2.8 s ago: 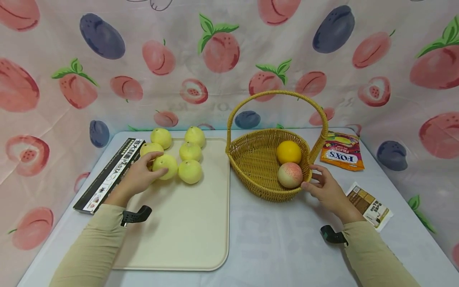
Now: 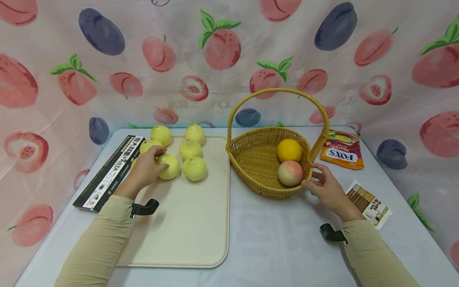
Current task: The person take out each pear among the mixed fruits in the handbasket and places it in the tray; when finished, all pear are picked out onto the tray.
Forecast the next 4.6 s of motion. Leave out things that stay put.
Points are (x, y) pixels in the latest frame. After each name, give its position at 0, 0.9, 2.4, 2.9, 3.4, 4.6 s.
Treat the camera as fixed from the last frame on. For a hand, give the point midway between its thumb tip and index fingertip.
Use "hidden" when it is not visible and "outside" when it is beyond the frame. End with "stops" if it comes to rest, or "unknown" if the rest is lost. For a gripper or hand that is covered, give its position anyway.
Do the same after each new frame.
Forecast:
left hand: (168, 156) (197, 160) (190, 159) (194, 160) (191, 159) (191, 161)

